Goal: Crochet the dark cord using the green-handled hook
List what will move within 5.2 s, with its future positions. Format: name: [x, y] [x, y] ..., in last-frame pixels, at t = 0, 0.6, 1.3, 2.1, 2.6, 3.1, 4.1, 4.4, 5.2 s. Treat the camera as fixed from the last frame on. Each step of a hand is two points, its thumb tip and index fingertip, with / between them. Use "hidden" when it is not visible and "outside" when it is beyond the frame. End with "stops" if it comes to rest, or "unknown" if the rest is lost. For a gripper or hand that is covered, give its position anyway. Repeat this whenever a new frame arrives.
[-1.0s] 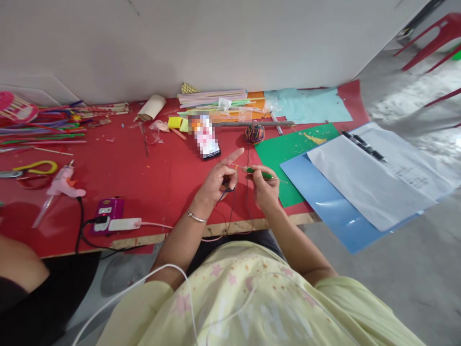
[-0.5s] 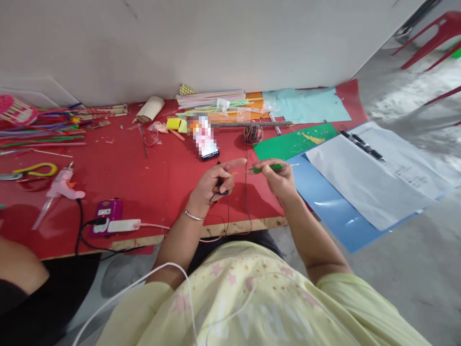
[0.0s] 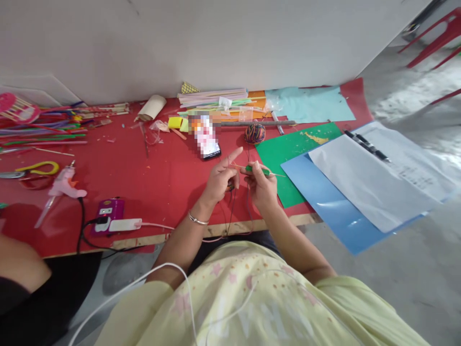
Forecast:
green-handled crochet hook: [257, 171] [253, 171] [263, 177] [254, 172] [252, 171] [253, 177] [269, 175] [260, 178] [258, 178]
dark cord crochet piece: [230, 185] [227, 185] [218, 188] [229, 186] [230, 186] [234, 186] [226, 190] [235, 188] [240, 184]
left hand: [237, 170]/[241, 149] [233, 167]/[235, 145] [228, 173]/[243, 154] [237, 174]/[249, 158] [237, 169]/[244, 151] [240, 172]/[239, 147] [237, 181]/[253, 167] [243, 176]/[247, 153] [242, 172]/[234, 146]
right hand: [255, 162]/[250, 165] [252, 163]/[249, 164] [250, 176]/[252, 173] [256, 165]/[249, 168] [253, 164]/[249, 167] [255, 167]/[251, 170] [265, 173]/[261, 173] [257, 170]/[255, 168] [258, 168]/[251, 169]

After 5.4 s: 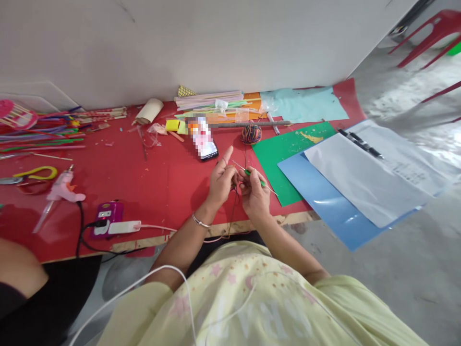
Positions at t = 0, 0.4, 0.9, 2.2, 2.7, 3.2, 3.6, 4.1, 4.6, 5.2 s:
green-handled crochet hook: [254, 178] [261, 176] [271, 176] [262, 175] [245, 168] [259, 167] [262, 174] [257, 169] stops
dark cord crochet piece: [234, 185] [225, 188] [220, 190] [236, 188] [222, 183] [223, 185] [223, 187] [229, 184] [229, 180] [229, 179]
left hand: [236, 169]/[230, 146] [234, 173]/[245, 155] [232, 178]/[249, 164] [242, 173]/[246, 155] [225, 163]/[225, 143] [232, 169]/[237, 148] [232, 171]/[241, 151] [235, 167]/[239, 149] [234, 163]/[237, 154] [236, 164]/[233, 149]
right hand: [253, 170]/[249, 168] [258, 172]/[257, 170] [258, 180]/[260, 175] [259, 167]/[254, 168] [249, 159]/[244, 162] [256, 164]/[253, 163] [256, 171]/[255, 170] [258, 161]/[252, 165] [256, 159]/[249, 163] [260, 160]/[251, 162]

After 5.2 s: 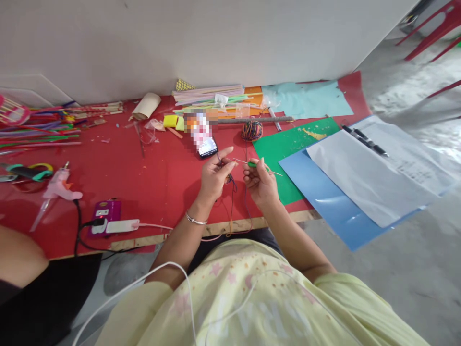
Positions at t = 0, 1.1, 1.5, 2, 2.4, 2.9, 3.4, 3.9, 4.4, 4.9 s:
green-handled crochet hook: [257, 166] [261, 169] [262, 169] [259, 170] [257, 173] [255, 172] [266, 176] [263, 183] [262, 184] [257, 177]
dark cord crochet piece: [229, 178] [228, 178] [229, 178] [231, 182] [235, 181] [226, 182] [221, 184] [222, 184] [221, 183] [228, 185]
left hand: [236, 162]/[233, 147] [235, 162]/[234, 157] [237, 163]/[236, 157] [241, 167]/[239, 153] [242, 167]/[233, 144] [235, 166]/[230, 141] [234, 175]/[237, 147] [234, 174]/[238, 150] [230, 174]/[238, 154] [238, 178]/[245, 163]
right hand: [261, 158]/[251, 161] [265, 160]/[255, 162] [266, 160]/[255, 162] [262, 160]/[252, 164] [255, 167]/[251, 165] [256, 167]/[251, 165] [260, 173]/[259, 170] [250, 183]/[251, 180] [252, 186]/[250, 181] [257, 171]/[251, 171]

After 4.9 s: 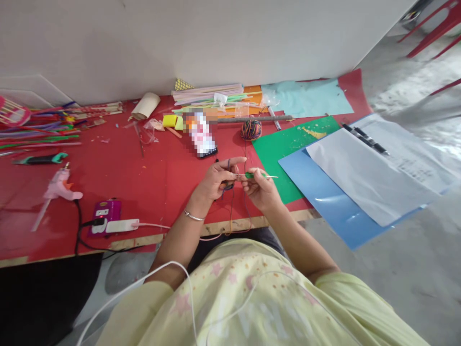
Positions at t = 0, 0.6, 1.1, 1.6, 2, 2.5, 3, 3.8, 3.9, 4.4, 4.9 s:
green-handled crochet hook: [256, 176] [257, 171] [259, 173] [268, 171] [259, 170] [257, 170] [262, 177] [262, 171] [263, 172] [268, 175] [259, 172]
left hand: [237, 177]/[244, 162] [237, 166]/[235, 147] [227, 169]/[232, 144] [227, 176]/[240, 158] [237, 171]/[234, 145] [233, 169]/[230, 141] [226, 174]/[236, 149] [234, 172]/[236, 147] [232, 173]/[237, 149] [223, 181]/[240, 165] [239, 176]/[244, 155]
right hand: [256, 170]/[250, 170] [254, 163]/[250, 162] [254, 170]/[254, 167] [262, 170]/[259, 168] [254, 164]/[252, 164] [254, 165]/[253, 164] [251, 177]/[252, 172] [258, 166]/[257, 165] [256, 170]/[256, 168] [263, 172]/[261, 172] [258, 166]/[252, 168]

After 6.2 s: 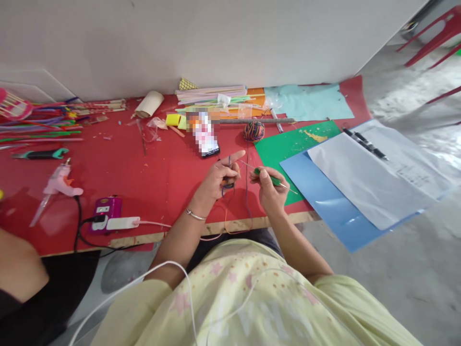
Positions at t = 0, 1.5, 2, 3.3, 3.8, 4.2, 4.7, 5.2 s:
green-handled crochet hook: [268, 177] [265, 176] [273, 177] [227, 152] [221, 156] [221, 156] [224, 166] [224, 167]
dark cord crochet piece: [228, 184] [229, 180] [229, 185] [211, 166] [205, 168] [206, 169] [206, 172] [206, 173]
left hand: [238, 175]/[245, 149] [236, 171]/[242, 158] [237, 177]/[246, 168] [213, 147]/[213, 151] [208, 151]/[209, 155] [208, 151]/[209, 154] [211, 156]/[212, 159] [211, 158]/[212, 161]
right hand: [262, 170]/[261, 168] [261, 174]/[258, 171] [269, 175]/[263, 174] [225, 158]/[221, 146] [217, 145]/[210, 137] [212, 145]/[207, 133] [212, 160]/[209, 153] [209, 163]/[203, 150]

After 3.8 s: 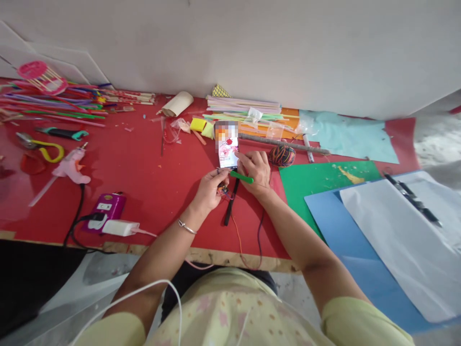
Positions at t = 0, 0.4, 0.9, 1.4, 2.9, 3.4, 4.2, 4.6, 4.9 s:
green-handled crochet hook: [241, 177] [242, 176] [242, 188] [242, 190] [239, 181] [239, 179] [242, 174] stops
right hand: [240, 164]/[234, 153] [235, 162]/[232, 149] [230, 178]/[228, 170] [226, 181]/[223, 165] [236, 174]/[230, 166] [230, 184]/[227, 167] [234, 172]/[228, 168] [237, 169]/[233, 165] [236, 168]/[233, 166]

